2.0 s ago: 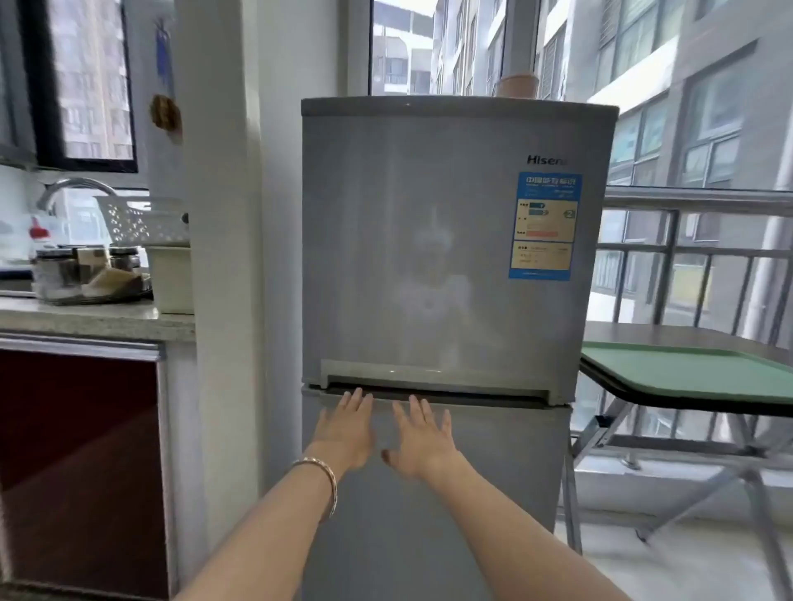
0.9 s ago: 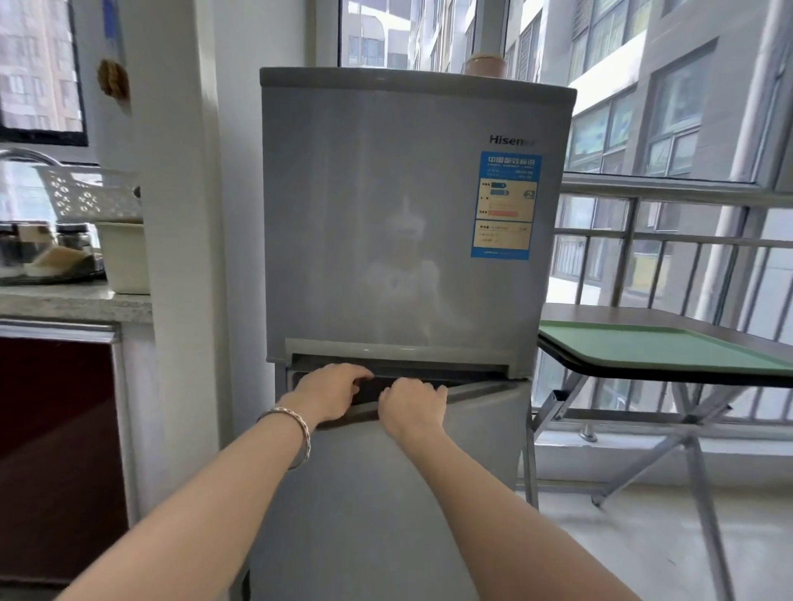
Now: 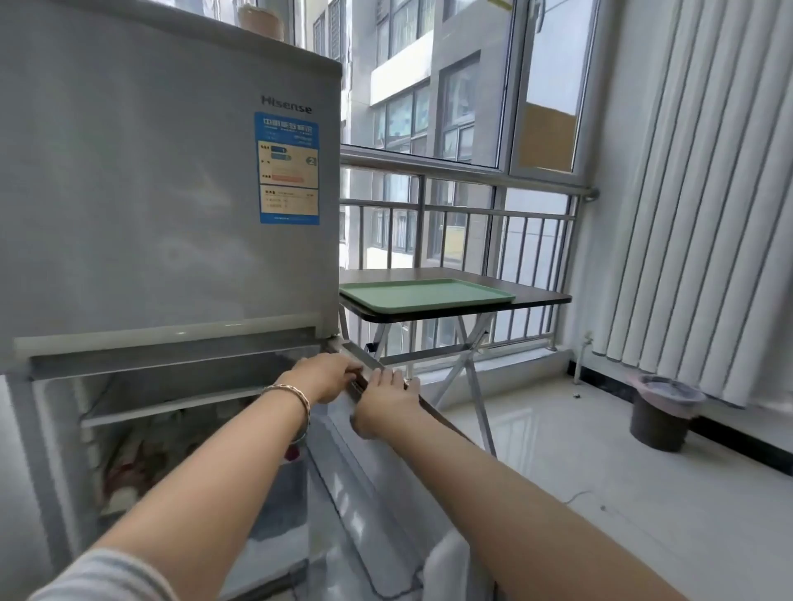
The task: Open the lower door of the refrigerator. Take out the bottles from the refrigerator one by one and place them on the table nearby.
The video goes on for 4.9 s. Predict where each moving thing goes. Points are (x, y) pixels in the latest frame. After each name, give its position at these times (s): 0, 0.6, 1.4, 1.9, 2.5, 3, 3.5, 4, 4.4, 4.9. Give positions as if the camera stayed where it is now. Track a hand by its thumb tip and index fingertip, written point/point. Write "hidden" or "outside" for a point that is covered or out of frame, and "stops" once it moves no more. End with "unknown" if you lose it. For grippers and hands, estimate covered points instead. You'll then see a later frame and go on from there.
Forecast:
grey lower refrigerator door: (390, 496) (450, 489) (325, 405) stops
clear bottle with white cap and green neck band: hidden (270, 414) (269, 414) (269, 414) (270, 418) (271, 404) (348, 279) (369, 236) (365, 248) (361, 250)
left hand: (353, 374)/(364, 366) (391, 387)/(393, 357) (244, 411)/(243, 416) (242, 435)/(246, 430) (247, 446)/(252, 421) (279, 410)/(277, 382) (354, 265)/(342, 243) (369, 223)/(345, 229) (368, 240)/(350, 248) (362, 238)/(354, 254)
right hand: (361, 415)/(382, 364) (401, 410)/(424, 357) (252, 430)/(259, 416) (252, 440)/(268, 421) (278, 429)/(267, 414) (263, 371)/(260, 336) (329, 294)/(368, 248) (359, 257)/(389, 243) (345, 256)/(370, 254) (358, 262)/(371, 255)

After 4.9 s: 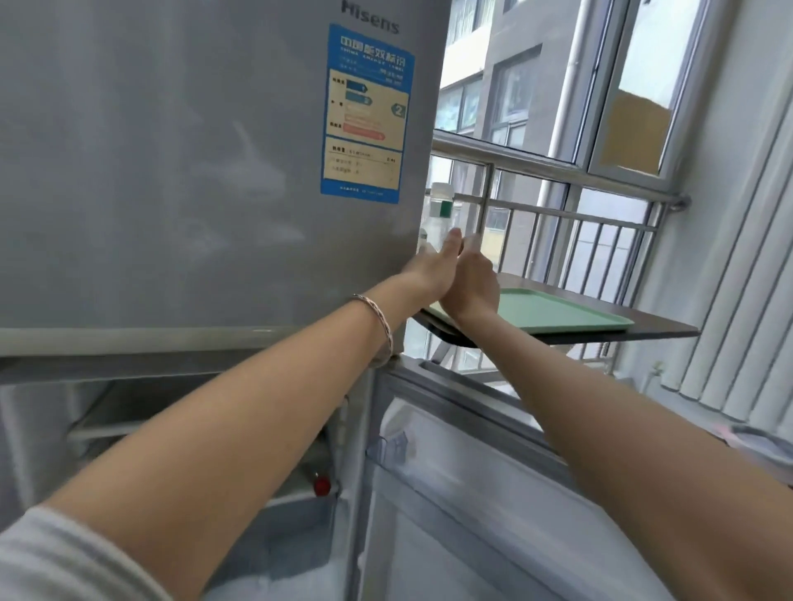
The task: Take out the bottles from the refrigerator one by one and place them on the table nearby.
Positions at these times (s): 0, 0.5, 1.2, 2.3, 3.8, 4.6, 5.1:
clear bottle with yellow cartoon label: hidden hidden (246, 445) (324, 400) (473, 248) stops
left hand: (458, 225)/(435, 247) (309, 366)/(299, 398) (237, 470)/(234, 473) (347, 372)/(332, 345) (481, 260)/(477, 272) (260, 447)/(252, 460) (190, 506)/(196, 491)
right hand: (442, 260)/(460, 250) (278, 411)/(297, 387) (239, 488)/(238, 448) (340, 321)/(357, 288) (468, 264)/(504, 239) (256, 394)/(254, 398) (210, 495)/(195, 464)

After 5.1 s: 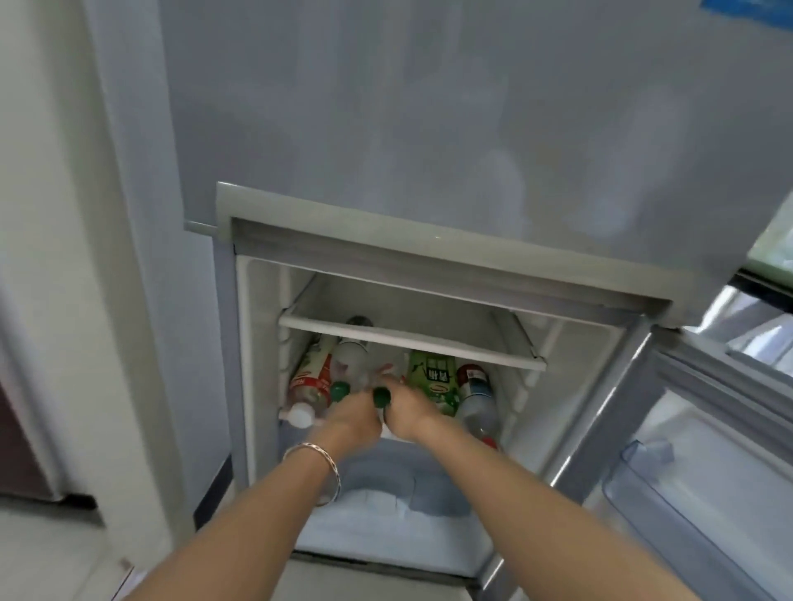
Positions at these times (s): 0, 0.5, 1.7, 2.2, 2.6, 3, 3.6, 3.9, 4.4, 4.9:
unlabelled ribbed bottle with green cap: (385, 382) (390, 379) outside outside outside outside stops
water bottle with green label and cap: (349, 366) (349, 366) hidden hidden hidden hidden hidden hidden (353, 350) (352, 356)
left hand: (369, 419)/(374, 405) (364, 426)/(365, 388) outside outside outside outside (693, 271)/(728, 311) (449, 381)/(452, 389) (347, 380)/(336, 372) (358, 373)/(343, 377)
right hand: (386, 414)/(373, 378) (401, 412)/(387, 382) outside outside unknown

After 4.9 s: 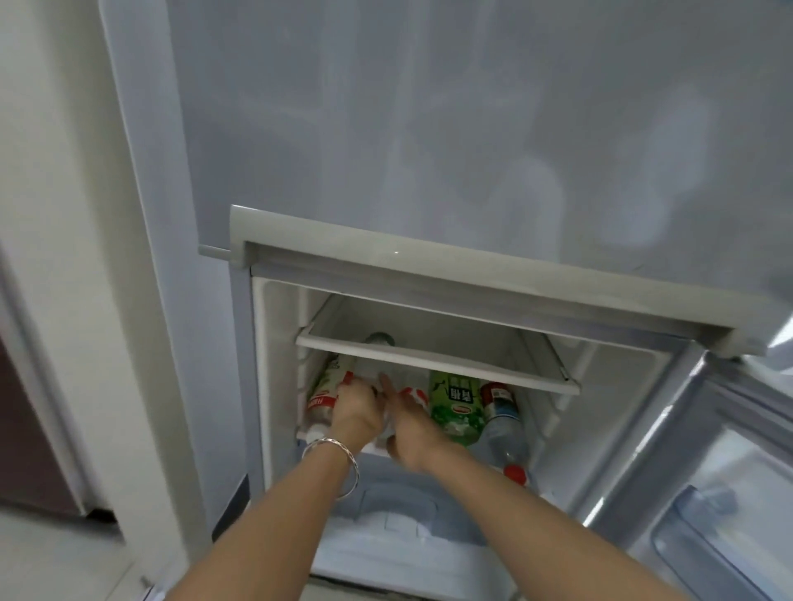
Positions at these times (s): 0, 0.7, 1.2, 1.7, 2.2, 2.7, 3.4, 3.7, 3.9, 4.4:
water bottle with green label and cap: (370, 375) (384, 400) (690, 327) outside outside outside outside stops
left hand: (377, 393)/(362, 396) (413, 287)/(376, 298) outside outside outside outside (749, 366)/outside (503, 453)/(545, 374) (476, 471)/(501, 399) (455, 470)/(461, 407)
right hand: (390, 444)/(381, 370) (372, 496)/(390, 399) outside/(768, 336) outside outside outside outside (535, 407)/(531, 392) (495, 464)/(513, 428) (504, 498)/(502, 451)

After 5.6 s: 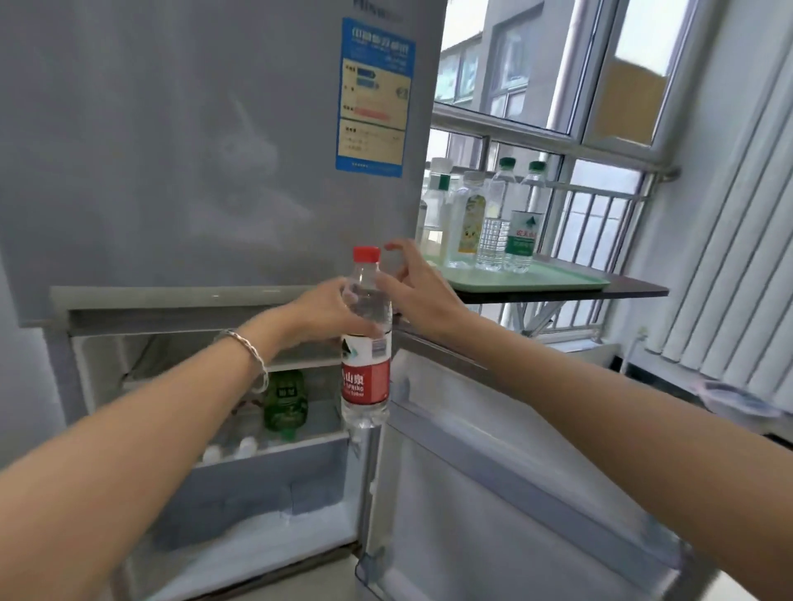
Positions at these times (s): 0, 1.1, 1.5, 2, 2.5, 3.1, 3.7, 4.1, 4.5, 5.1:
water bottle with red label and cap: (365, 341) (452, 208) stops
green plum tea bottle: (285, 403) (285, 403) (285, 403) (285, 403) (281, 400) (286, 407) (311, 408) (417, 274) (506, 204) (494, 223)
left hand: (381, 337)/(378, 307) (473, 219)/(445, 211) (465, 221)/(458, 232) (339, 339)/(336, 353) (278, 429)/(270, 421) (258, 442)/(245, 416) (330, 408)/(318, 361) (469, 250)/(427, 212) (556, 179)/(509, 151) (494, 233)/(481, 249)
right hand: (369, 272)/(381, 246) (438, 249)/(440, 251) (456, 230)/(459, 231) (326, 358)/(328, 356) (274, 454)/(279, 424) (302, 425)/(284, 414) (313, 356)/(308, 328) (451, 233)/(450, 223) (480, 232)/(536, 187) (475, 243)/(508, 219)

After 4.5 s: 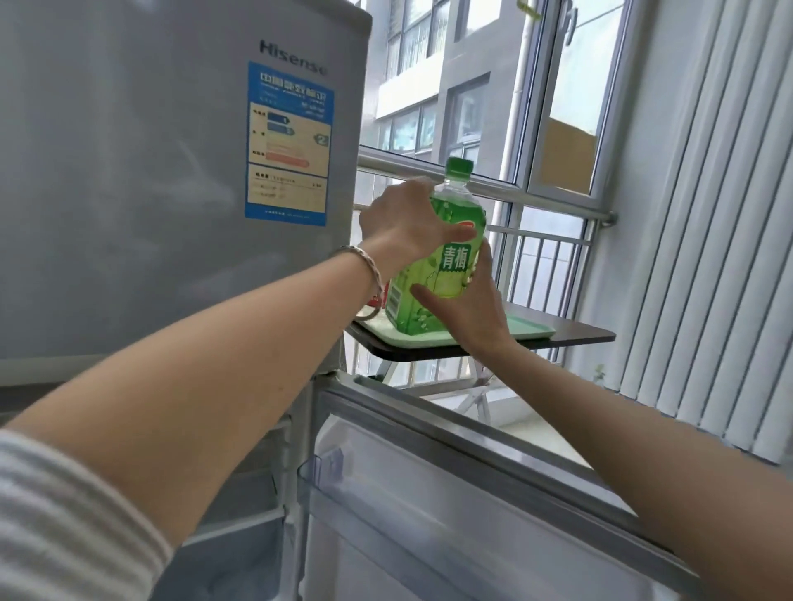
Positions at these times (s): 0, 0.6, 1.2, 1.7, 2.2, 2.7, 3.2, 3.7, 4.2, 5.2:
green plum tea bottle: (437, 254) (435, 271) stops
clear white-capped bottle with red and white label: hidden hidden hidden hidden (145, 510) (150, 500) (187, 531) (313, 331) (499, 254) (459, 264)
left hand: (484, 230)/(437, 200) (432, 282)/(423, 298) (364, 286)/(362, 313) (203, 458)/(194, 488) (95, 528)/(100, 530) (114, 529)/(118, 525) (223, 545)/(221, 487) (349, 316)/(333, 320) (495, 276)/(484, 286) (394, 285)/(394, 293)
right hand: (409, 284)/(468, 236) (416, 291)/(451, 266) (373, 294)/(373, 287) (200, 480)/(188, 488) (144, 498)/(179, 479) (141, 496)/(154, 501) (189, 484)/(225, 467) (339, 397)/(335, 367) (473, 297)/(487, 297) (392, 297)/(390, 292)

